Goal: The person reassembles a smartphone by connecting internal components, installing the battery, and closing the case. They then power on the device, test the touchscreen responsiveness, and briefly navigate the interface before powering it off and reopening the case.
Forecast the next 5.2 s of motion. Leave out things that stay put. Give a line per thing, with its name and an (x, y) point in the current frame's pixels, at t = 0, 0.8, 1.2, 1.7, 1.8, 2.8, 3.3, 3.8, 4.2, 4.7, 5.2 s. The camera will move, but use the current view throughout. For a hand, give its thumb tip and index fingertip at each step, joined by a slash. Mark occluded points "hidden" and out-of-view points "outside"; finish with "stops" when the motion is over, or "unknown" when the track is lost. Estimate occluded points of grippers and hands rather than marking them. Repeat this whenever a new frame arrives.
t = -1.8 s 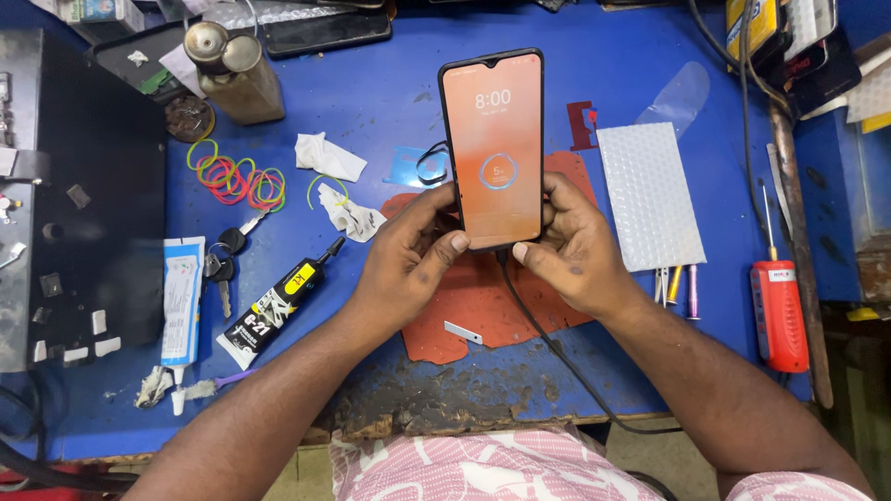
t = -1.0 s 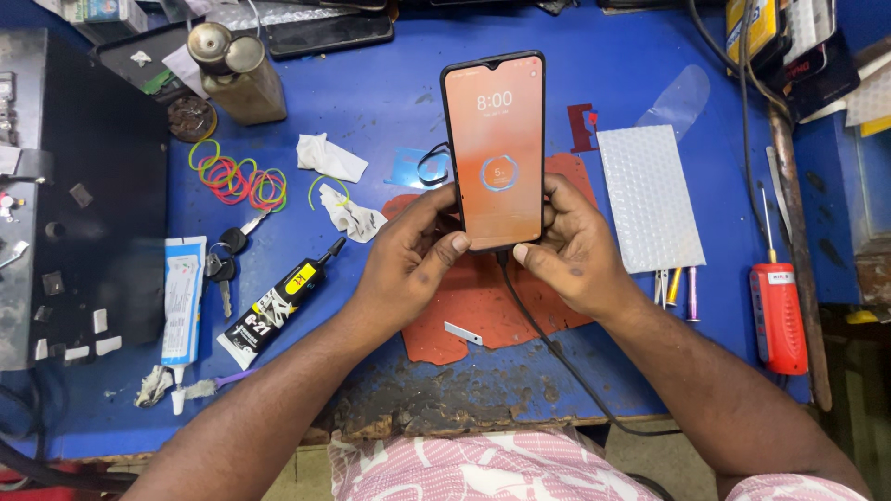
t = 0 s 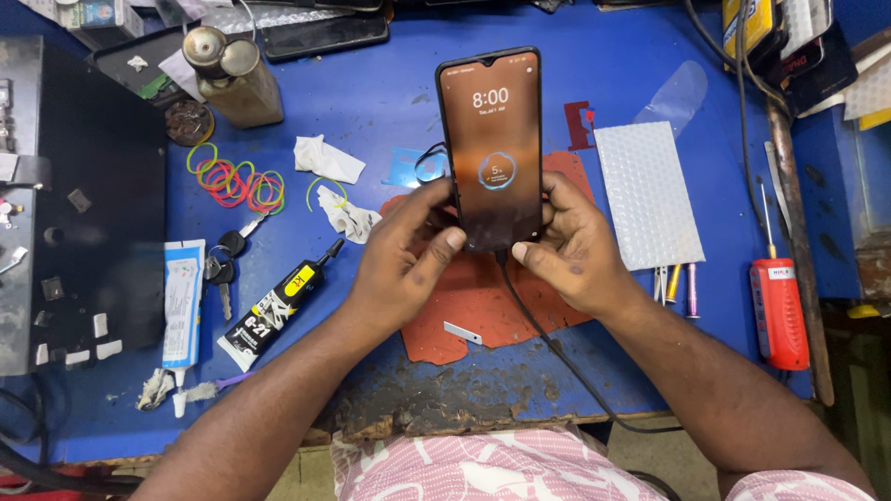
black smartphone: (493, 150) (490, 151) (492, 150) (487, 157) (485, 157) (468, 171) (466, 174) (469, 171) (491, 152) (479, 162) (468, 175)
left hand: (462, 230)/(456, 178) (443, 219)/(443, 165) (446, 224)/(448, 173) (433, 212)/(431, 157) (428, 207)/(422, 152) (427, 194)/(395, 114) (423, 191)/(394, 113) (444, 212)/(428, 130) (487, 292)/(491, 242) (461, 245)/(460, 191) (423, 202)/(392, 122)
right hand: (521, 250)/(513, 186) (517, 246)/(510, 184) (518, 247)/(510, 182) (513, 251)/(505, 186) (511, 251)/(502, 187) (499, 264)/(487, 198) (501, 267)/(487, 200) (503, 269)/(488, 200) (517, 255)/(509, 186) (509, 259)/(500, 193) (505, 271)/(490, 201)

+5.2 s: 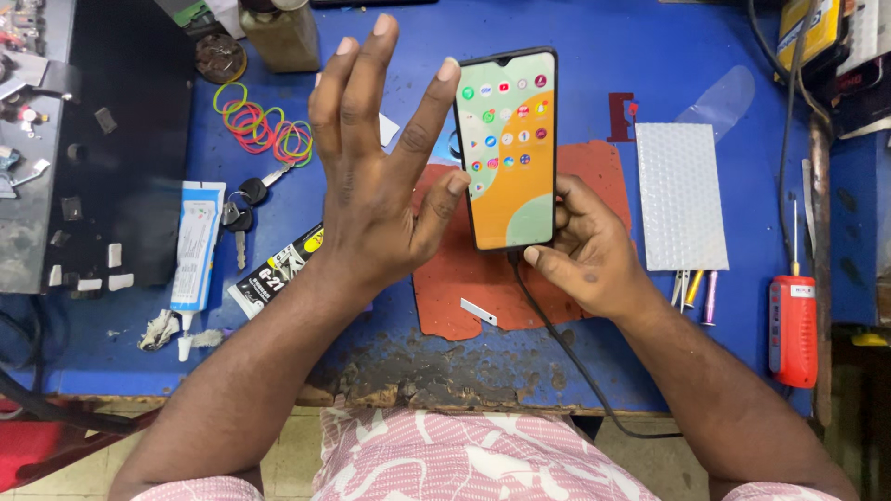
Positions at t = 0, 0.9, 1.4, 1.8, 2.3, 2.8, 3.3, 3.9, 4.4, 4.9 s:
black smartphone: (508, 150) (510, 148) (518, 145) (524, 140) (547, 127) (549, 128) (545, 128) (542, 131) (551, 128) (542, 132)
left hand: (468, 168)/(451, 79) (503, 215)/(507, 145) (508, 254)/(512, 215) (467, 187)/(467, 125) (486, 215)/(501, 153) (496, 214)/(513, 147) (502, 243)/(525, 201) (495, 222)/(508, 145) (503, 267)/(513, 239) (494, 210)/(500, 140)
right hand: (532, 253)/(527, 181) (535, 253)/(528, 180) (536, 249)/(535, 180) (539, 246)/(539, 176) (548, 235)/(551, 167) (547, 234)/(554, 166) (546, 237)/(554, 167) (547, 240)/(552, 170) (549, 232)/(557, 166) (544, 238)/(552, 169)

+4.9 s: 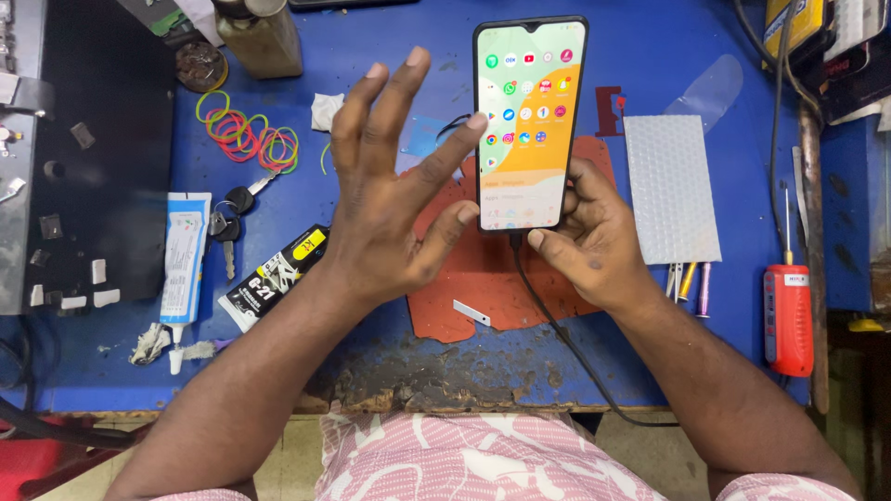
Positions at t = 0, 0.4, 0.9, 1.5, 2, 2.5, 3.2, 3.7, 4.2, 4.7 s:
black smartphone: (528, 127) (525, 126) (520, 129) (532, 125) (530, 118) (531, 118) (545, 108) (540, 109) (531, 118) (521, 123)
left hand: (481, 208)/(483, 137) (487, 222)/(497, 151) (487, 216)/(493, 132) (488, 282)/(496, 252) (493, 268)/(527, 233) (490, 266)/(522, 234) (473, 253)/(505, 229) (475, 251)/(509, 223) (482, 252)/(516, 220) (512, 289)/(544, 234)
right hand: (534, 234)/(539, 164) (533, 233)/(538, 164) (531, 236)/(536, 165) (536, 231)/(542, 159) (540, 229)/(546, 152) (541, 230)/(546, 153) (546, 226)/(552, 149) (546, 230)/(552, 149) (540, 233)/(545, 154) (546, 239)/(541, 153)

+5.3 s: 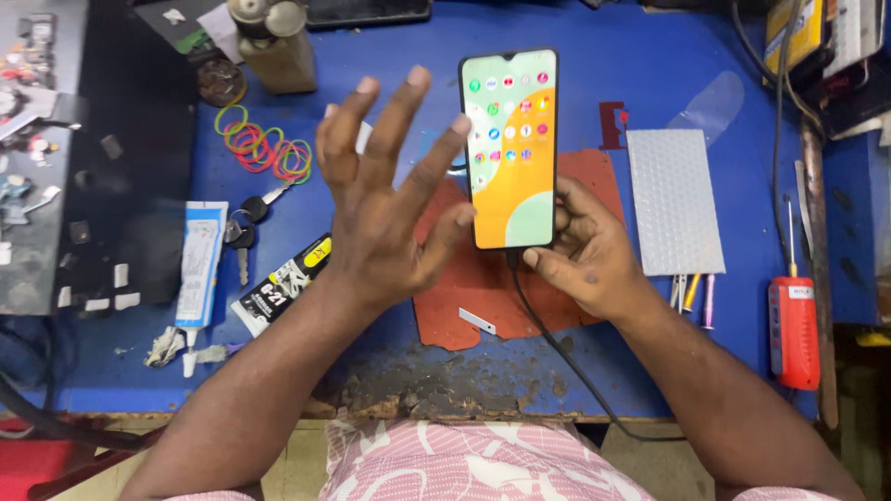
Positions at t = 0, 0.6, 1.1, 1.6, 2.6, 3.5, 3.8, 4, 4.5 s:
left hand: (476, 207)/(470, 132) (481, 213)/(482, 149) (484, 224)/(488, 181) (477, 216)/(485, 172) (477, 217)/(493, 176) (468, 211)/(468, 179) (487, 224)/(494, 173) (497, 238)/(513, 176) (480, 208)/(477, 127)

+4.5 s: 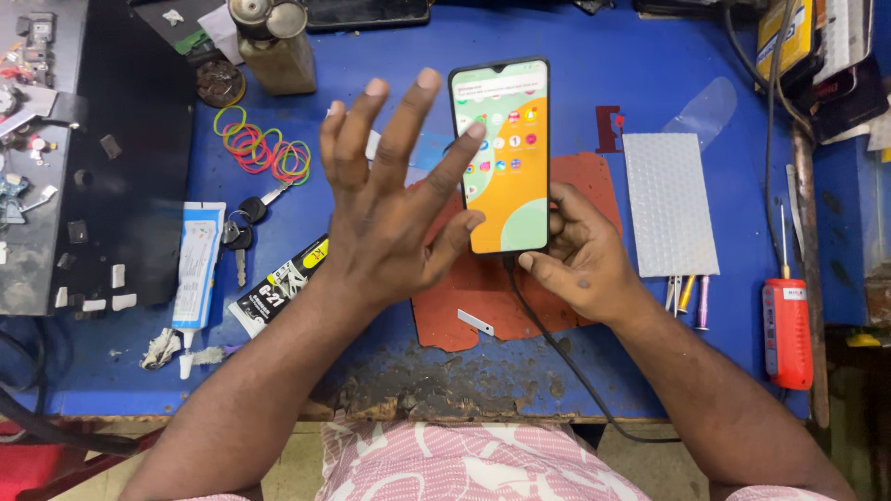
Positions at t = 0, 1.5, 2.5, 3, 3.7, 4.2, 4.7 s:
black smartphone: (503, 157) (517, 150) (483, 169) (483, 178) (527, 199) stops
left hand: (484, 213)/(482, 134) (447, 183)/(457, 154) (527, 256)/(479, 176) (522, 261)/(487, 190) (556, 284)/(511, 203) stops
right hand: (530, 259)/(523, 186) (532, 254)/(533, 182) (515, 269)/(514, 194) (528, 280)/(523, 207) (565, 227)/(572, 227) stops

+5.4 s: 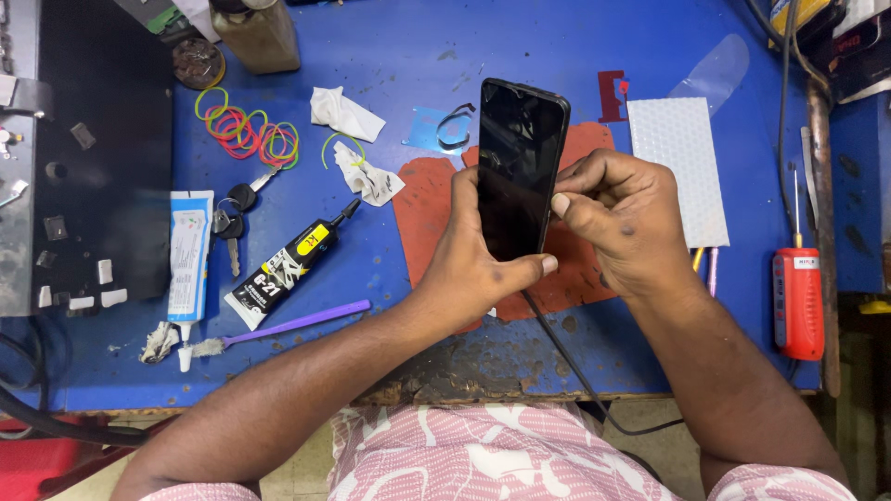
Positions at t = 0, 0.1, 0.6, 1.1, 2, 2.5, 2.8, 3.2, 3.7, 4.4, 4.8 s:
black smartphone: (519, 171) (520, 171) (512, 164) (510, 161) (496, 150) (516, 141) (511, 146) (510, 143) (512, 143) (519, 157) (506, 142)
white bubble wrap pouch: (678, 173) (678, 173) (678, 173) (678, 173) (678, 173) (678, 173) (678, 173) (692, 173) (708, 160) (533, 259) (533, 259)
left hand: (550, 260)/(498, 174) (549, 261)/(497, 176) (543, 254)/(487, 173) (540, 251)/(486, 171) (536, 241)/(478, 163) (503, 232)/(491, 159) (502, 233)/(491, 165) (503, 232)/(490, 164) (505, 232)/(493, 164) (506, 242)/(499, 171) (505, 236)/(491, 164)
right hand: (559, 200)/(567, 198) (559, 199)/(565, 198) (560, 191)/(555, 186) (554, 190)/(552, 183) (532, 211)/(527, 175) (559, 184)/(548, 152) (556, 188)/(542, 156) (679, 135)/(700, 100) (704, 140)/(759, 47) (579, 158)/(585, 109) (541, 235)/(528, 180)

